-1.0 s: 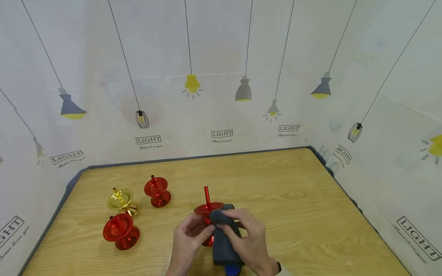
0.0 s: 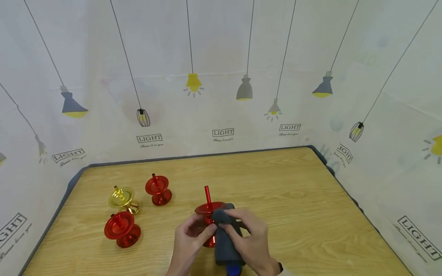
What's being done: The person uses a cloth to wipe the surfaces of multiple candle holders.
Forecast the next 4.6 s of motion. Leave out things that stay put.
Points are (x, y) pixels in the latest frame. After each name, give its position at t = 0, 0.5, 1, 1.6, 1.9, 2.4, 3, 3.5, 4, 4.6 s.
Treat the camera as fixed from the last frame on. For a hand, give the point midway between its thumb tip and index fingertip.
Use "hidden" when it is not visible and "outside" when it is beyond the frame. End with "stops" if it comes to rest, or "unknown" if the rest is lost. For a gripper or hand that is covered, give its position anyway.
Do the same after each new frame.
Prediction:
dark gray cloth: (228, 238) (231, 238) (232, 236) (228, 238) (230, 235) (229, 238) (233, 237) (229, 238) (238, 229) (268, 228)
red candle holder: (210, 222) (211, 224) (214, 220) (208, 223) (211, 221) (211, 222) (214, 222) (210, 223) (218, 217) (225, 190)
left hand: (215, 212) (212, 212) (212, 211) (211, 213) (211, 213) (215, 215) (216, 213) (216, 215) (221, 213) (225, 187)
right hand: (223, 214) (225, 213) (226, 212) (222, 213) (225, 210) (224, 217) (227, 213) (224, 216) (237, 207) (271, 208)

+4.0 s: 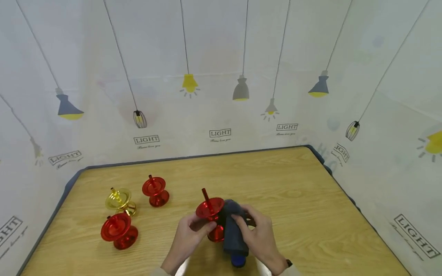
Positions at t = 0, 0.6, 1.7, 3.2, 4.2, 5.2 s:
dark gray cloth: (234, 229) (265, 228) (254, 237) (244, 227) (244, 238) (249, 232)
red candle holder: (213, 218) (221, 190) (225, 185) stops
red candle holder: (156, 191) (156, 191) (156, 191) (211, 202) (222, 238) (229, 229)
left hand: (217, 213) (223, 188) (186, 191) (215, 194) (230, 229) (233, 228)
right hand: (233, 208) (268, 207) (254, 218) (254, 202) (241, 217) (247, 211)

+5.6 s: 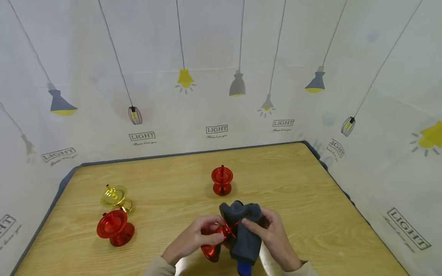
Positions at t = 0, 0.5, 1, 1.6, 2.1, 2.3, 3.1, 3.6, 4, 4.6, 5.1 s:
dark gray cloth: (245, 232) (246, 227) (245, 230) (243, 228) (243, 229) (244, 232) (237, 227) (235, 230) (234, 227) (238, 232) (238, 228)
red candle holder: (220, 235) (224, 222) (221, 226) (220, 226) (220, 226) (219, 234) (215, 223) (211, 232) (213, 223) (212, 233) (215, 225)
left hand: (228, 227) (229, 219) (229, 221) (227, 221) (227, 223) (228, 223) (219, 219) (220, 223) (217, 218) (221, 224) (221, 221)
right hand: (240, 213) (243, 204) (242, 206) (240, 206) (240, 206) (239, 207) (236, 202) (231, 206) (233, 203) (233, 209) (236, 205)

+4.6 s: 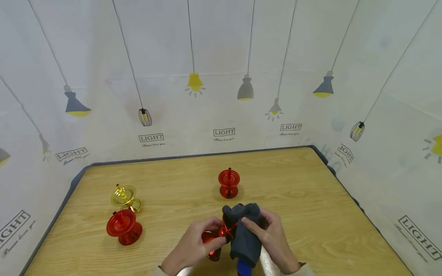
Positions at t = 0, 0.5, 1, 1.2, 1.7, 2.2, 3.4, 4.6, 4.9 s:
right hand: (241, 211) (243, 207) (240, 213) (240, 212) (243, 207) (243, 211) (245, 212) (250, 206) (239, 213)

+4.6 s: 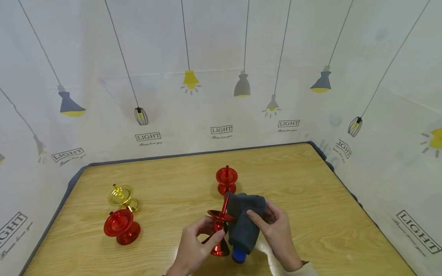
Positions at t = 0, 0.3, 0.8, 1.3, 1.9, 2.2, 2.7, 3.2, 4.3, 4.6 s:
dark gray cloth: (244, 225) (240, 226) (237, 226) (240, 224) (238, 223) (238, 222) (230, 217) (237, 221) (234, 225) (235, 220)
right hand: (247, 203) (236, 210) (233, 211) (235, 210) (234, 209) (233, 207) (226, 206) (232, 206) stops

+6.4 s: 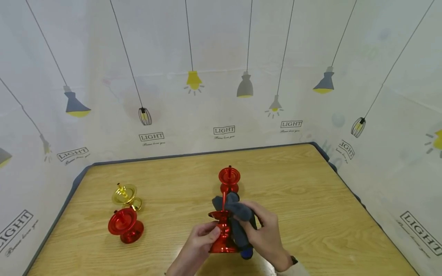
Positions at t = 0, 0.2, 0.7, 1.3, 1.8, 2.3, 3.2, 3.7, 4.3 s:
dark gray cloth: (239, 222) (239, 219) (234, 214) (232, 213) (224, 208) (227, 208) (224, 207) (220, 204) (226, 206)
red candle holder: (224, 228) (225, 226) (221, 223) (216, 218) (212, 217) (213, 213) stops
left hand: (228, 221) (228, 219) (224, 214) (220, 212) (217, 209) (218, 208) stops
right hand: (235, 206) (235, 204) (230, 202) (225, 197) (221, 196) (222, 193) (219, 191) (217, 195) (220, 191)

